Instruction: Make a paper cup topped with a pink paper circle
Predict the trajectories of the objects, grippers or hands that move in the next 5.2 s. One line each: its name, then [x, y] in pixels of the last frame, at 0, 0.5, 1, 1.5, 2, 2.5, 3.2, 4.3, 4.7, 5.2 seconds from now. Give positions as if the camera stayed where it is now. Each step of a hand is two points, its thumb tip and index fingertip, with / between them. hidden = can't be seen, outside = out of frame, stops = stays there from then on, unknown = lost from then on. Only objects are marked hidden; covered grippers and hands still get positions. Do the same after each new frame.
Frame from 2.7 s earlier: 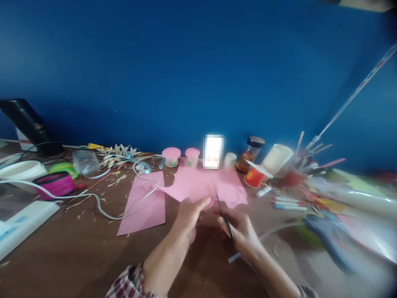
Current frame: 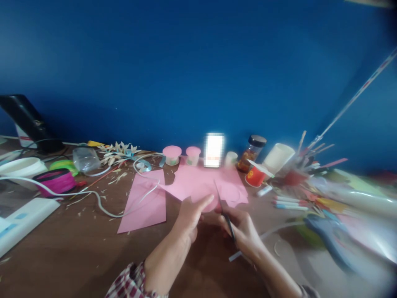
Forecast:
left hand: [214, 194]/[210, 196] [214, 196]/[211, 196] [213, 196]/[209, 196] [214, 195]/[210, 196] [215, 195]/[210, 196] [214, 196]/[210, 198] [208, 196]/[203, 201] [210, 199]/[210, 201] stops
right hand: [217, 216]/[213, 212] [216, 217]/[213, 212] [216, 217]/[213, 213] [216, 217]/[213, 213] [217, 217]/[214, 213] [217, 217]/[214, 214] [215, 217]/[212, 215] [213, 220]/[209, 217] [214, 220]/[210, 219] [214, 220]/[213, 221]

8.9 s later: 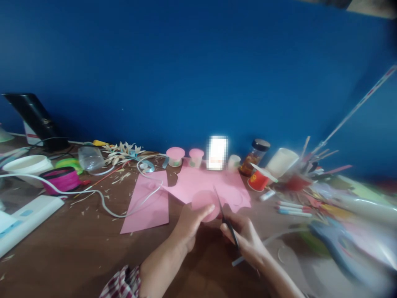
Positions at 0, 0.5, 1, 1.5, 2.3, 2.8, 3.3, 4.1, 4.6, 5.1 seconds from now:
right hand: [220, 224]/[215, 222] [219, 223]/[215, 222] [219, 224]/[215, 221] [219, 225]/[214, 222] [220, 225]/[214, 223] [219, 225]/[214, 222] [218, 226]/[217, 229] [219, 225]/[215, 225] [218, 226]/[215, 226] [219, 227]/[220, 233]

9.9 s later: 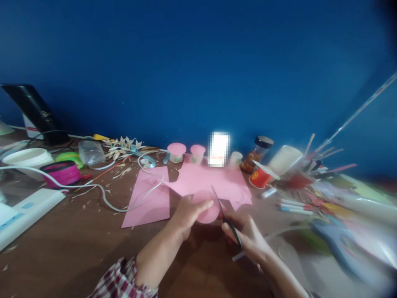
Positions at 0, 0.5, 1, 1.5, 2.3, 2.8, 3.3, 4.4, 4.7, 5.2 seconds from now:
left hand: [215, 200]/[213, 199] [215, 200]/[213, 199] [215, 203]/[214, 201] [215, 203]/[214, 201] [216, 204]/[215, 200] [216, 204]/[214, 201] [217, 205]/[214, 201] [217, 207]/[214, 205] stops
right hand: [221, 222]/[218, 229] [221, 222]/[218, 228] [223, 224]/[219, 228] [222, 223]/[220, 231] [223, 226]/[221, 233] [223, 225]/[220, 231] [223, 226]/[223, 232] [225, 227]/[225, 236] [225, 226]/[224, 234] [225, 228]/[226, 237]

